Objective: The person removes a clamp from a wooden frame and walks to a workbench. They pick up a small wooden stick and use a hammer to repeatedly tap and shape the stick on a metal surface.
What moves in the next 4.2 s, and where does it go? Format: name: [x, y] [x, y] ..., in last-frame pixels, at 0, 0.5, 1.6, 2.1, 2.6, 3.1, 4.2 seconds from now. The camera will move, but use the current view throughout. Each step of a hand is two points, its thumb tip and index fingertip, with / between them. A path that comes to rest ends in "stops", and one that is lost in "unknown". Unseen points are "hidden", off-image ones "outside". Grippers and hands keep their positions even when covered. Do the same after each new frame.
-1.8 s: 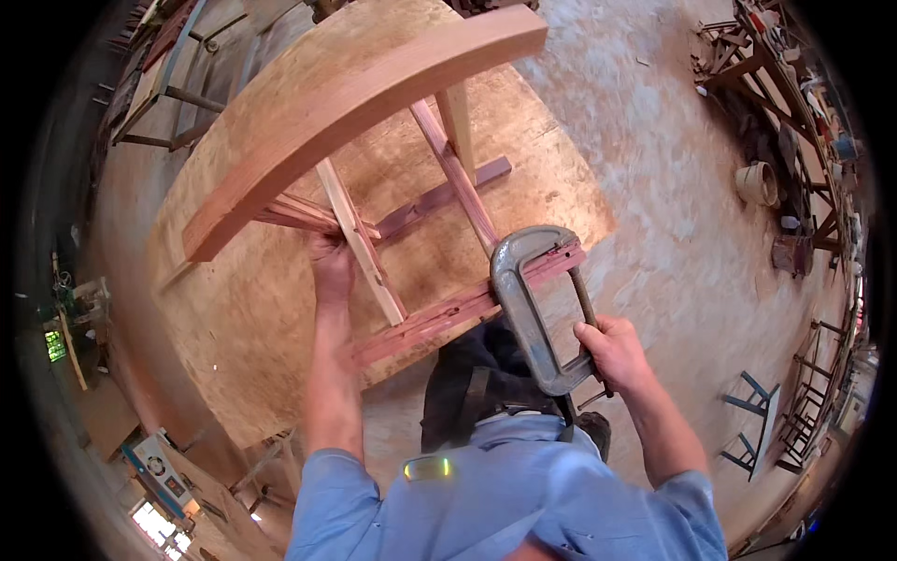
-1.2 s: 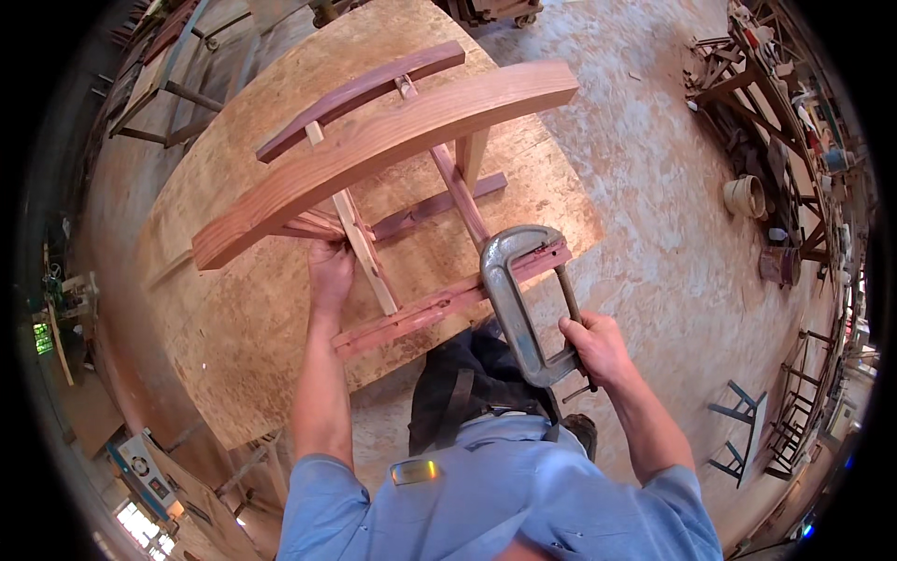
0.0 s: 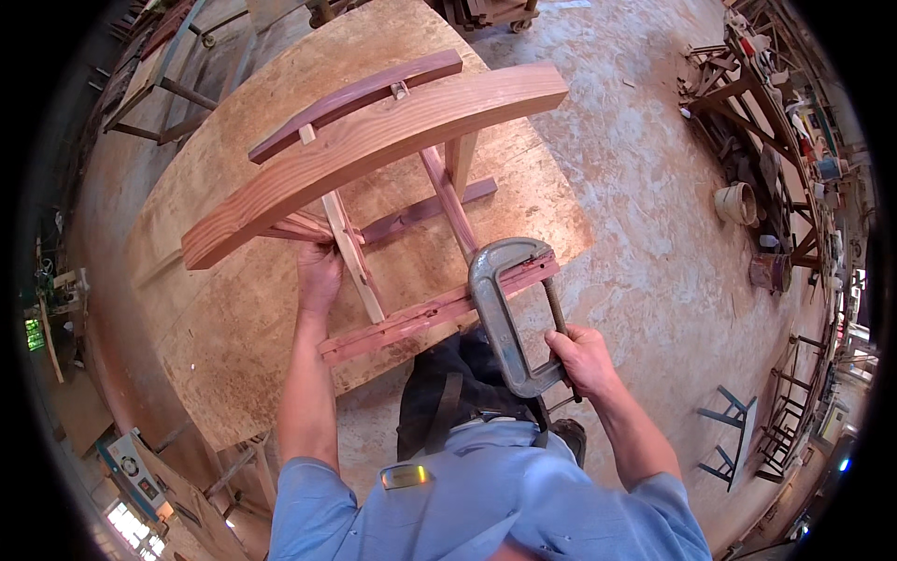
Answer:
wooden frame with light curved top rail: [388, 175] [387, 175] [386, 164] [386, 165] [386, 167] [385, 169] [345, 129]
wooden frame with purple curved top rail: [399, 213] [398, 210] [398, 209] [398, 212] [396, 211] [397, 210] [394, 190]
grey metal C-clamp: [517, 317] [520, 317] [519, 315] [521, 316] [520, 315] [520, 314] [558, 319]
left hand: [348, 240]/[345, 222] [349, 238]/[345, 221] [347, 230]/[348, 217] [349, 230]/[347, 216] [346, 230]/[344, 216] [346, 232]/[343, 217] [311, 221]/[294, 204]
right hand: [548, 331]/[554, 355] [551, 330]/[556, 353] [549, 324]/[555, 346] [552, 325]/[556, 346] [551, 325]/[556, 346] [549, 324]/[555, 346] [597, 327]/[604, 342]

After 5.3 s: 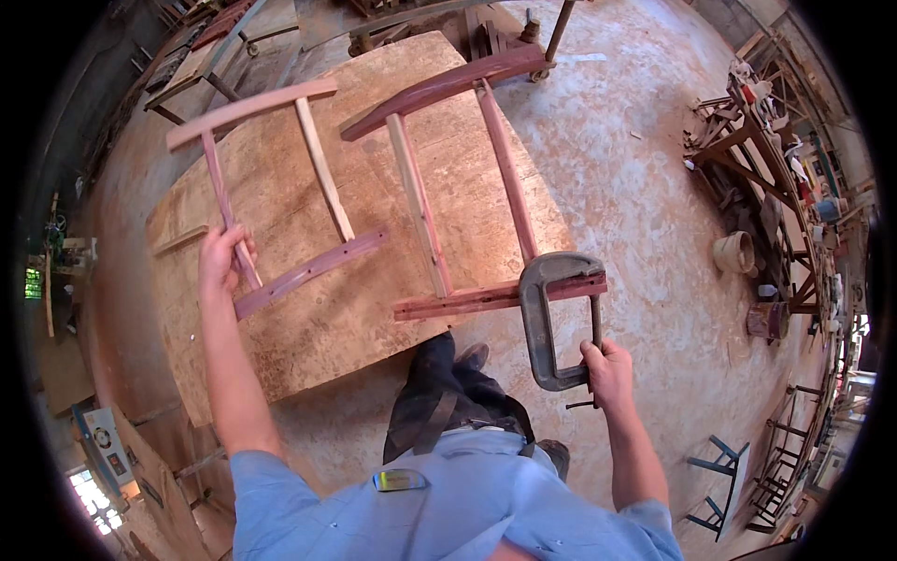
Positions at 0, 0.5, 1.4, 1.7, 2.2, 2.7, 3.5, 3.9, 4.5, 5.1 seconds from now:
wooden frame with light curved top rail: [276, 189] [282, 256] [278, 272] [268, 265] [279, 238] [279, 238] [279, 238] [279, 238] [279, 238] hidden
wooden frame with purple curved top rail: [462, 194] [437, 169] [435, 167] [439, 169] [437, 159] [437, 159] [437, 159] [437, 159] [437, 159] hidden
grey metal C-clamp: [562, 318] [526, 256] [513, 242] [514, 241] [513, 236] [513, 236] [513, 236] [513, 236] [513, 236] hidden
left hand: [240, 228]/[243, 223] [250, 290]/[255, 285] [248, 299]/[243, 301] [249, 292]/[235, 290] [484, 241]/[469, 220] [550, 244]/[536, 229] [634, 110]/[630, 112] [607, 99]/[589, 105] [608, 22]/[597, 24] outside/[562, 3]
right hand: [584, 343]/[585, 362] [558, 282]/[561, 301] [546, 275]/[558, 283] [538, 276]/[552, 281] [650, 323]/[650, 321] [687, 283]/[682, 287] [716, 234]/[712, 238] [711, 135]/[708, 139] [693, 82]/[695, 84] [633, 4]/[635, 11]

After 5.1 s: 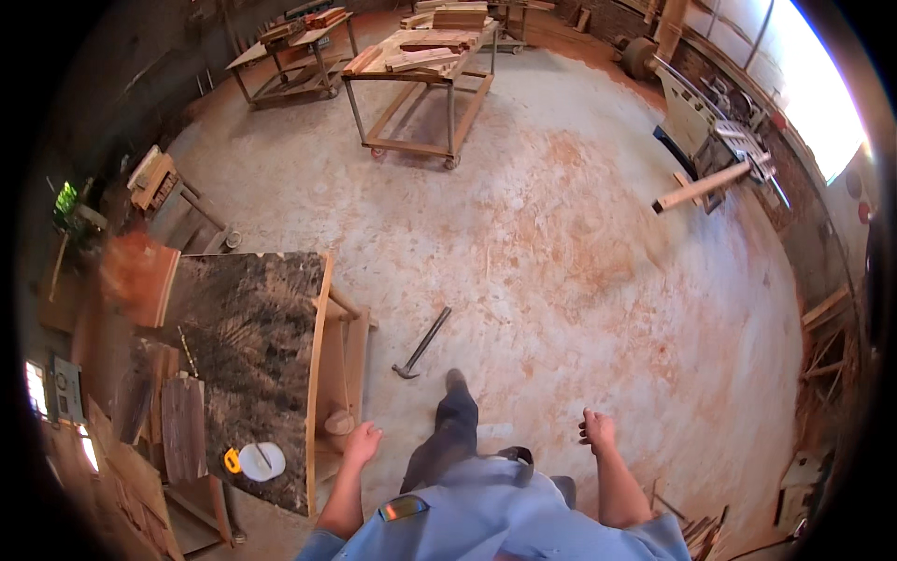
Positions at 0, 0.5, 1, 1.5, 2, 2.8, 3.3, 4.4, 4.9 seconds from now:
left hand: [380, 433]/[370, 424] [382, 268]/[375, 261] [329, 215]/[321, 216] [278, 168]/[273, 173] [262, 191]/[259, 195] [280, 78]/[279, 82] [315, 67]/[314, 71] [346, 41]/[343, 44] [369, 21]/[368, 22]
right hand: [585, 411]/[582, 422] [582, 335]/[576, 331] [487, 166]/[492, 173] [377, 123]/[385, 131] [321, 98]/[327, 100] [358, 65]/[360, 69] [382, 37]/[383, 40] [404, 9]/[405, 11] outside/[404, 2]

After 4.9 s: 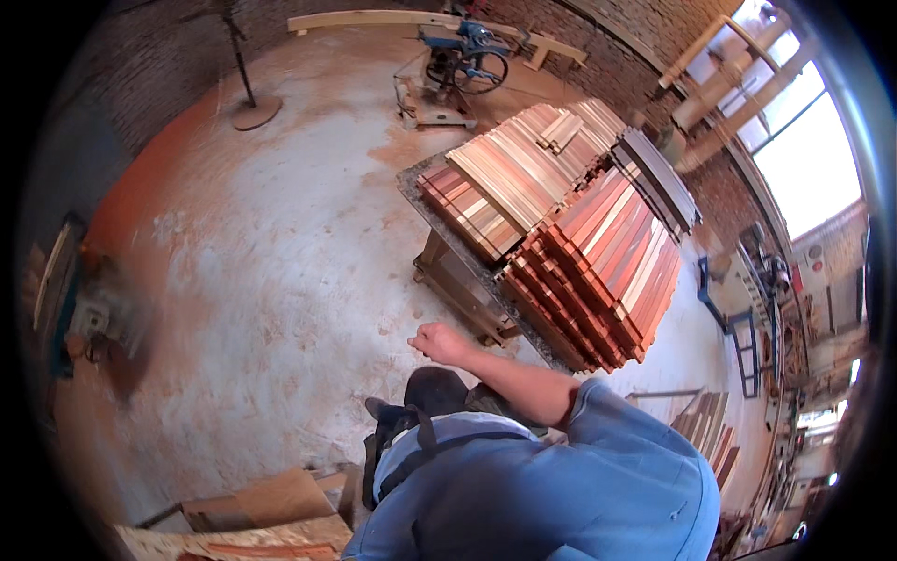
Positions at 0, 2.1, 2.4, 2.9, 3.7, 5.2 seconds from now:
chipboard-topped cart with mortised boards: [238, 540] [238, 540] [238, 540] [238, 540] outside outside
left hand: [348, 464]/[341, 460] [422, 163]/[415, 172] [385, 201]/[377, 205] [368, 431]/[372, 418] [386, 514]/[387, 495] [261, 368]/[278, 354]
right hand: [410, 342]/[421, 344] [450, 350]/[443, 339] [272, 455]/[273, 444] [185, 506]/[195, 496] [173, 530]/[187, 532] [182, 551]/[196, 554]

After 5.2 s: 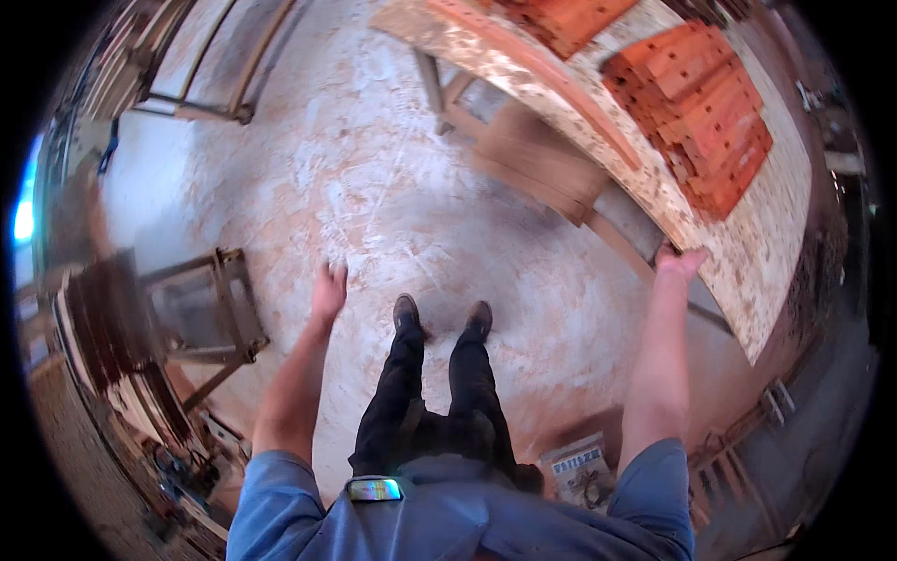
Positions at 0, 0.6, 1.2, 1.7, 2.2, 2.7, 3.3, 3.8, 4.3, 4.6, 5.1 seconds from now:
chipboard-topped cart with mortised boards: [666, 119] [559, 33] stops
left hand: [344, 265]/[325, 260] [300, 449]/[301, 455] [206, 451]/[215, 445] [191, 437]/[205, 435] [190, 440]/[203, 440] [192, 442]/[205, 441] [197, 449]/[210, 450] [201, 454]/[215, 456] [211, 447]/[226, 450] [205, 450]/[225, 456] [213, 460]/[228, 467]
right hand: [710, 246]/[698, 228] [689, 227]/[670, 213] [243, 329]/[254, 327] [156, 353]/[162, 358] [156, 354]/[161, 356] [161, 357]/[167, 361] [163, 361]/[169, 364] [167, 356]/[173, 360] [171, 345]/[177, 343] [167, 350]/[175, 344] [172, 345]/[180, 341]

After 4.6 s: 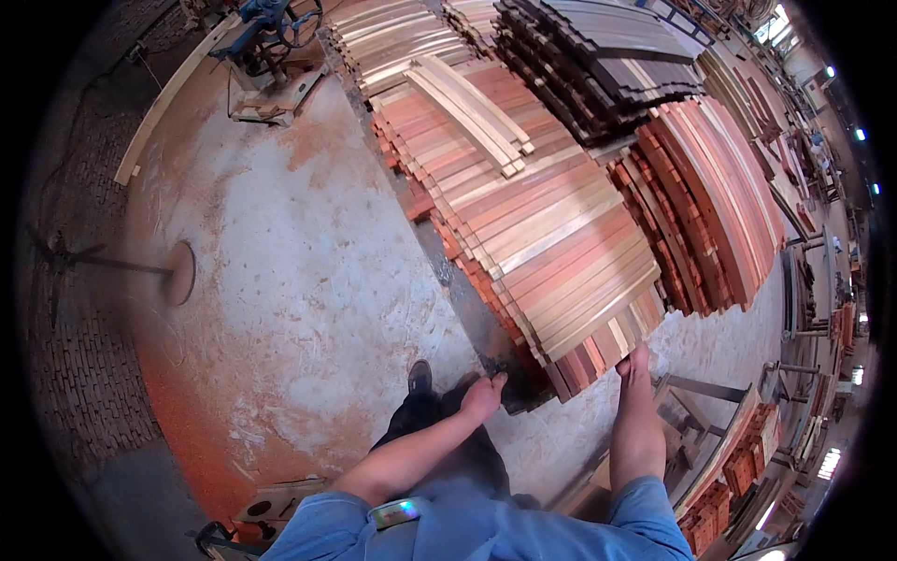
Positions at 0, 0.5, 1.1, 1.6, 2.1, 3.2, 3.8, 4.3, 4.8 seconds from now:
bunch of pale curved wooden slats: [471, 114] [471, 114] [471, 114] [468, 127] [486, 138] [548, 240] [559, 247] [558, 240] [574, 250]
left hand: [502, 373]/[493, 392] [497, 393]/[481, 402] [411, 197]/[414, 177] [426, 125]/[475, 97] [437, 127]/[474, 99] [465, 219]/[470, 172] [483, 223]/[501, 175] [531, 255]/[561, 218] [578, 277]/[570, 232]
right hand: [633, 325]/[624, 318] [632, 328]/[624, 322] [594, 435]/[584, 435] [470, 486]/[463, 483] [453, 491]/[448, 487] [428, 498]/[422, 496] [431, 474]/[425, 469] [427, 480]/[420, 476] [431, 491]/[425, 487]

